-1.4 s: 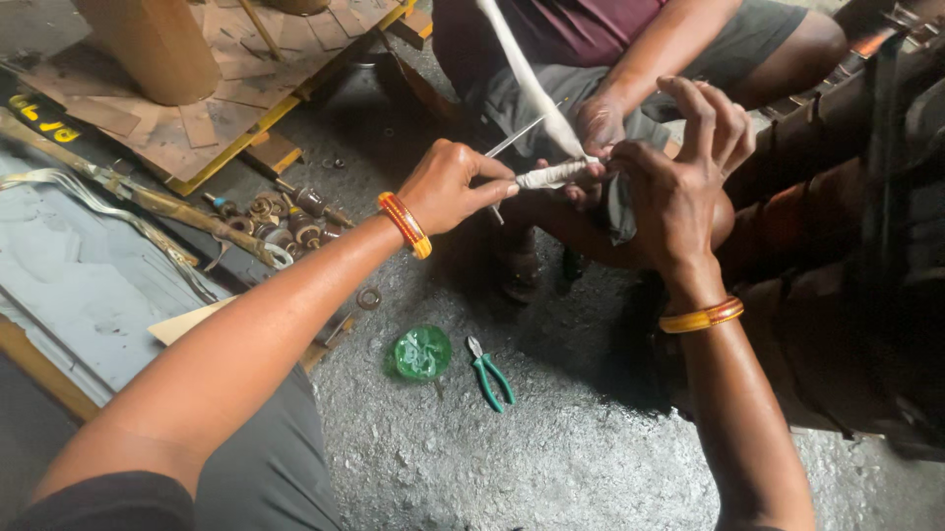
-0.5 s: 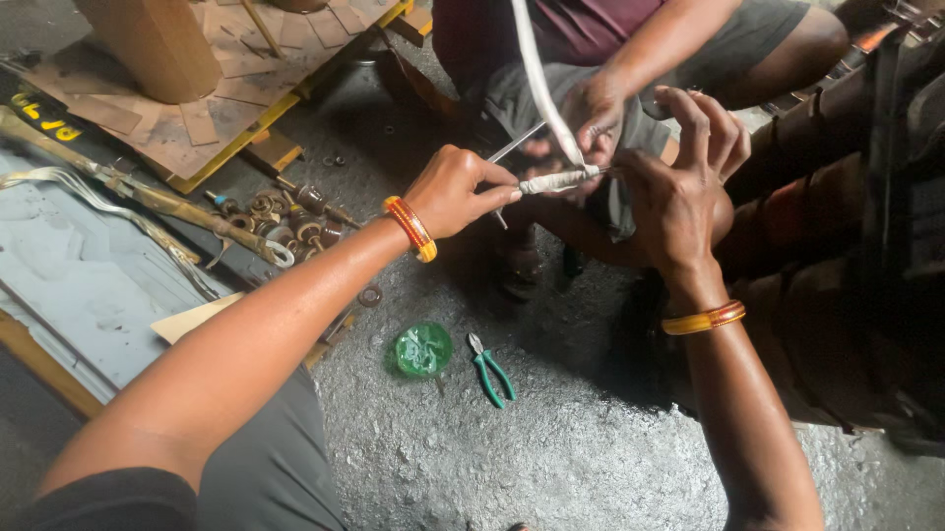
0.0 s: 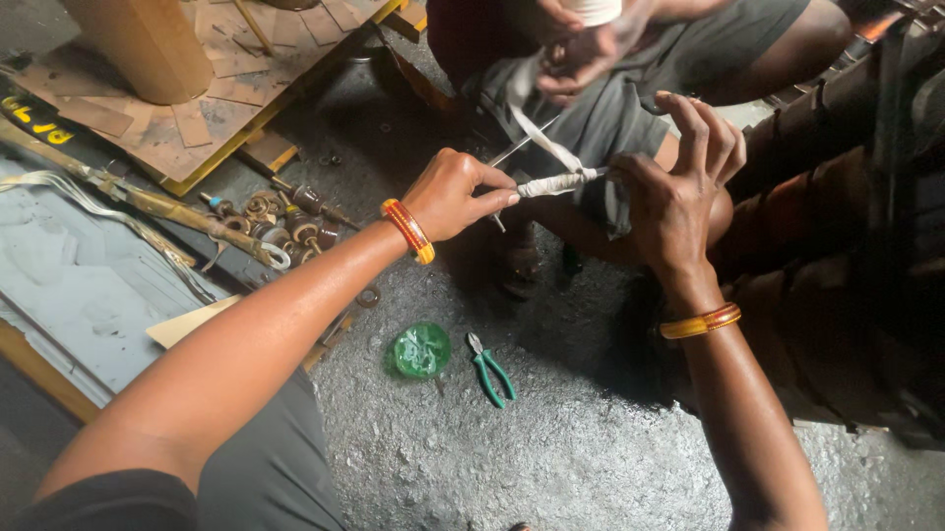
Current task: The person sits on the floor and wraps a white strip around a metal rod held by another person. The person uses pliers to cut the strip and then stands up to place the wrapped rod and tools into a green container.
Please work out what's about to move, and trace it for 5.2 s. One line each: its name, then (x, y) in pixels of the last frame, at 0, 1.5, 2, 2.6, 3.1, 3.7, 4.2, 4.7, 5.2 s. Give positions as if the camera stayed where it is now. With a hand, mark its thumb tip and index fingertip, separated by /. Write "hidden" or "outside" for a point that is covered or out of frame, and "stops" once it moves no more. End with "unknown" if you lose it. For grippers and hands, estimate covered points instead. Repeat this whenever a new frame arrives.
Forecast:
metal divider with white-wrapped rod: (540, 186) (542, 189) (560, 204) (548, 209) (538, 213) stops
left hand: (514, 197)/(513, 188) (519, 198)/(511, 193) (535, 210)/(530, 199) (502, 226)/(485, 217) (521, 217)/(519, 209) (516, 225)/(516, 210) (515, 247)/(497, 243) (518, 233)/(513, 225) (518, 230)/(510, 225)
right hand: (619, 173)/(618, 173) (633, 171)/(634, 162) (709, 171)/(724, 143) (647, 379)/(661, 341) (542, 449)/(559, 399) (532, 445)/(547, 388) (537, 442)/(554, 387) (539, 438)/(556, 388) (538, 432)/(555, 380)

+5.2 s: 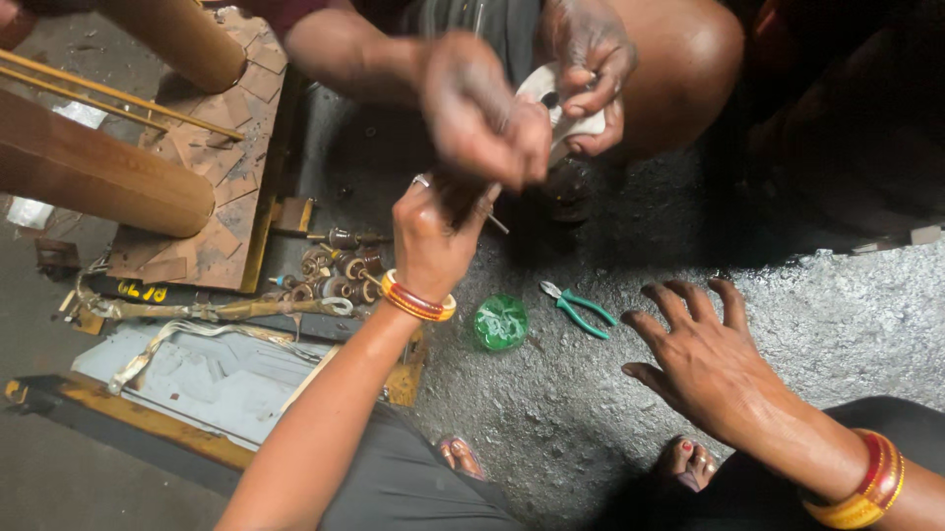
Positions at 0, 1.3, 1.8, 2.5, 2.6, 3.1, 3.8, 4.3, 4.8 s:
metal divider with white-wrapped rod: (509, 162) (534, 168) (534, 165) (534, 173) (531, 173) (524, 168) (519, 165) stops
left hand: (492, 193)/(483, 191) (511, 196)/(508, 181) (512, 195)/(506, 176) (512, 202)/(507, 186) (509, 199)/(505, 182) (502, 196)/(498, 179) (497, 194)/(493, 178) stops
right hand: (627, 370)/(628, 308) (581, 237)/(571, 153) (589, 234)/(586, 193) (613, 204)/(598, 172) (594, 204)/(588, 179) (593, 237)/(584, 201) (594, 329)/(590, 279) (589, 344)/(583, 293) (592, 344)/(583, 296)

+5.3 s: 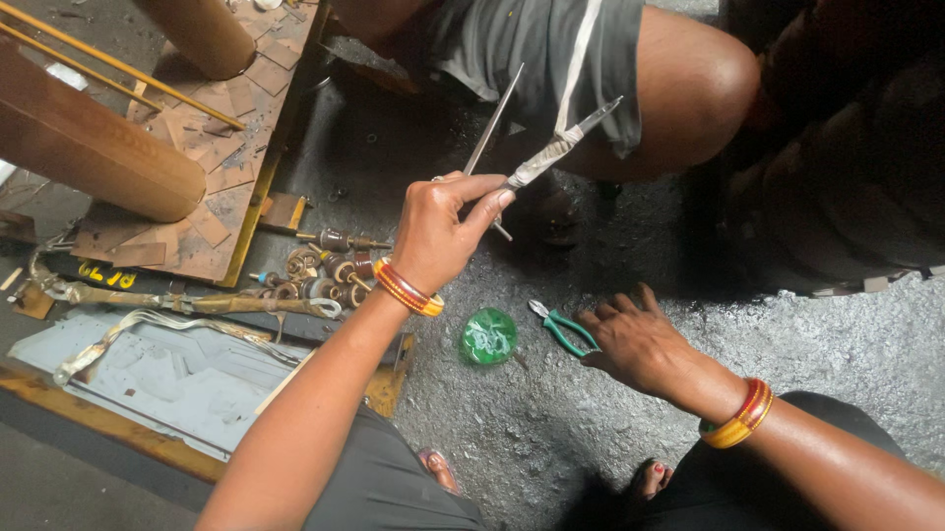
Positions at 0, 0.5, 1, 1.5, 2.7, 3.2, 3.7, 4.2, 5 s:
metal divider with white-wrapped rod: (529, 170) (537, 178) (537, 181) hidden (554, 181) (548, 183) (566, 165) (576, 158) (563, 163)
left hand: (507, 198)/(503, 181) (515, 202)/(511, 185) (519, 204)/(514, 186) (505, 222)/(501, 207) (523, 220)/(527, 212) (505, 224)/(509, 192) (508, 228)/(508, 181) (532, 207)/(550, 162) (541, 183)/(542, 157)
right hand: (586, 364)/(577, 318) (585, 365)/(576, 320) (584, 365)/(574, 321) (654, 243)/(652, 208) (640, 155)/(634, 130) (631, 151)/(634, 138) (639, 160)/(634, 144) (634, 159)/(631, 146) (629, 159)/(627, 141)

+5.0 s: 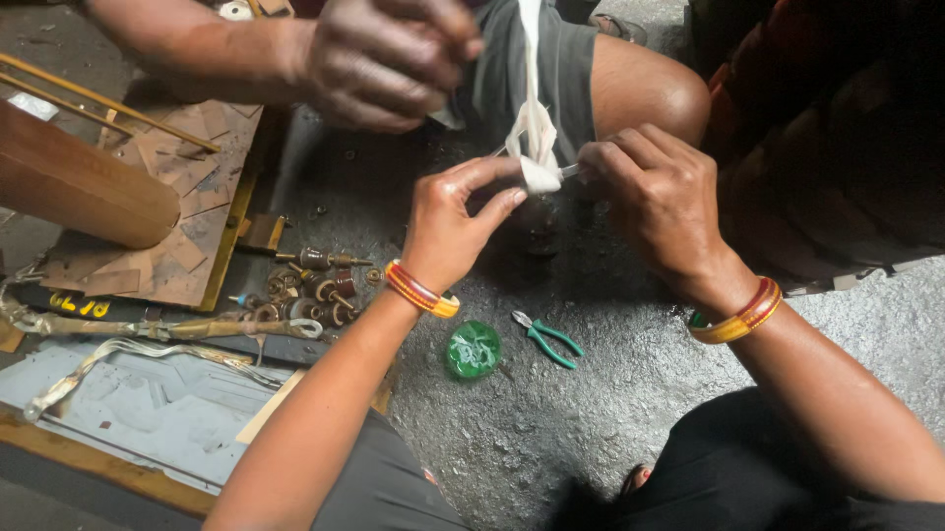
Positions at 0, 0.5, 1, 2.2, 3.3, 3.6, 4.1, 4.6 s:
metal divider with white-wrapped rod: (532, 177) (516, 188) (511, 189) (517, 201) (494, 210) (496, 214) (498, 215) (509, 214)
left hand: (512, 196)/(512, 171) (530, 190)/(507, 174) (513, 198)/(502, 188) (532, 212)/(522, 193) (493, 214)/(489, 205) (498, 222)/(491, 212) (503, 220)/(496, 206) (513, 221)/(508, 215)
right hand: (596, 171)/(591, 154) (593, 180)/(588, 165) (607, 175)/(594, 162) (603, 188)/(594, 180) (582, 215)/(563, 190) (585, 220)/(565, 199) (587, 221)/(568, 194) (582, 215)/(574, 195)

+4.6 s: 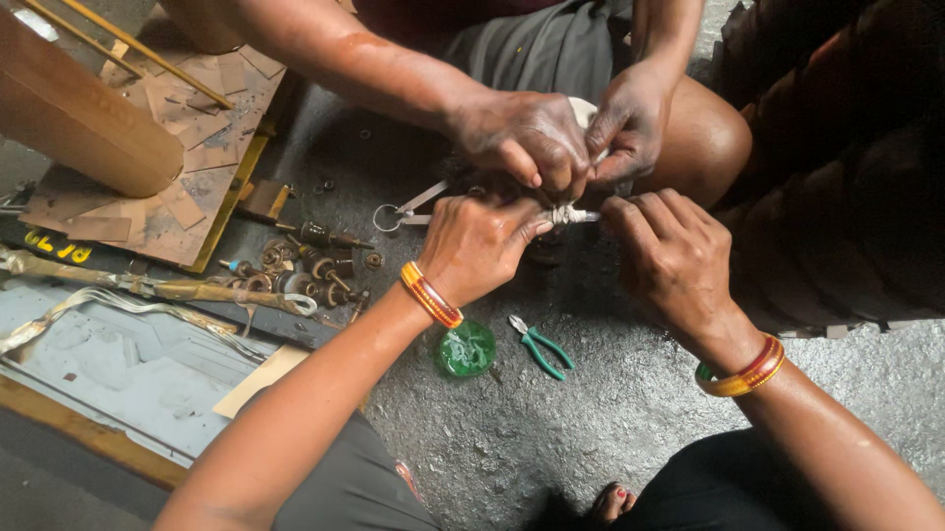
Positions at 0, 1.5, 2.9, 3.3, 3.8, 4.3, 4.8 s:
metal divider with white-wrapped rod: (540, 217) hidden hidden hidden (527, 208) (517, 161) (477, 189)
green-handled cutting pliers: (537, 344) (533, 338) (545, 288) (564, 277) (570, 277) (563, 267) (527, 262)
left hand: (544, 225)/(537, 218) (521, 199)/(510, 194) (531, 173)/(521, 207) (523, 161)/(536, 185) (525, 177)/(530, 211) (516, 170)/(529, 188) (477, 198)/(486, 179)
right hand: (615, 229)/(612, 208) (539, 360)/(542, 331) (530, 297)/(529, 301) (542, 288)/(537, 270) (546, 289)/(545, 283) (537, 293)/(531, 261) (503, 291)/(485, 260)

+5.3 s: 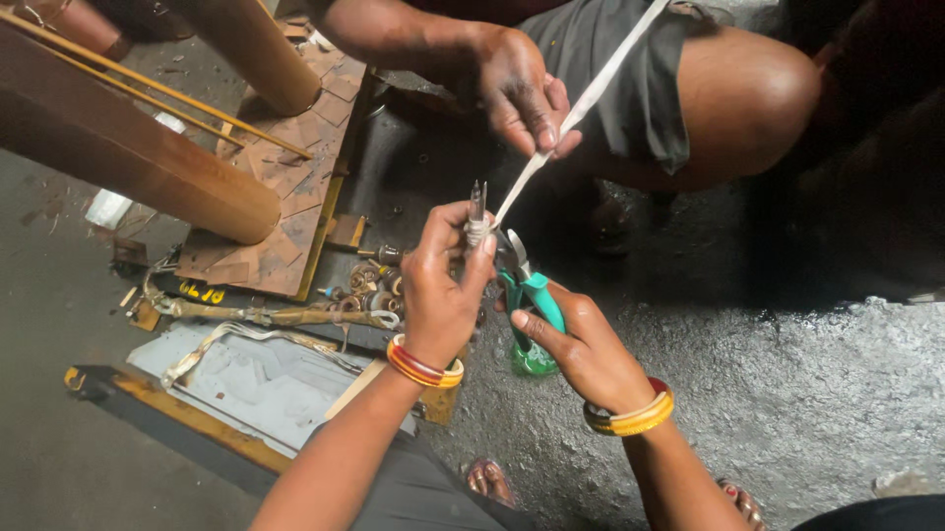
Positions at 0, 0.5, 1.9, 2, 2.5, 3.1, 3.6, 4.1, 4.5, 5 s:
metal divider with white-wrapped rod: (475, 239) (461, 257) (460, 260) (458, 260) (459, 265) (447, 251) (469, 257) (482, 249) (479, 246) (486, 249)
green-handled cutting pliers: (529, 288) (497, 283) (493, 277) (494, 277) (499, 284) (567, 300) (605, 336) (622, 348) stops
left hand: (491, 237)/(480, 217) (480, 246)/(465, 229) (479, 251)/(468, 236) (478, 250)/(466, 233) (478, 250)/(465, 232) (448, 226)/(451, 202) (459, 222)/(477, 200) (480, 214)/(488, 194) stops
right hand: (514, 318)/(501, 297) (491, 306)/(488, 290) (485, 293)/(483, 307) (483, 299)/(480, 291) (487, 290)/(482, 298) (564, 313)/(565, 297) (613, 344)/(631, 326) (549, 371)/(547, 346) (552, 370)/(544, 347) (529, 290)/(535, 263)

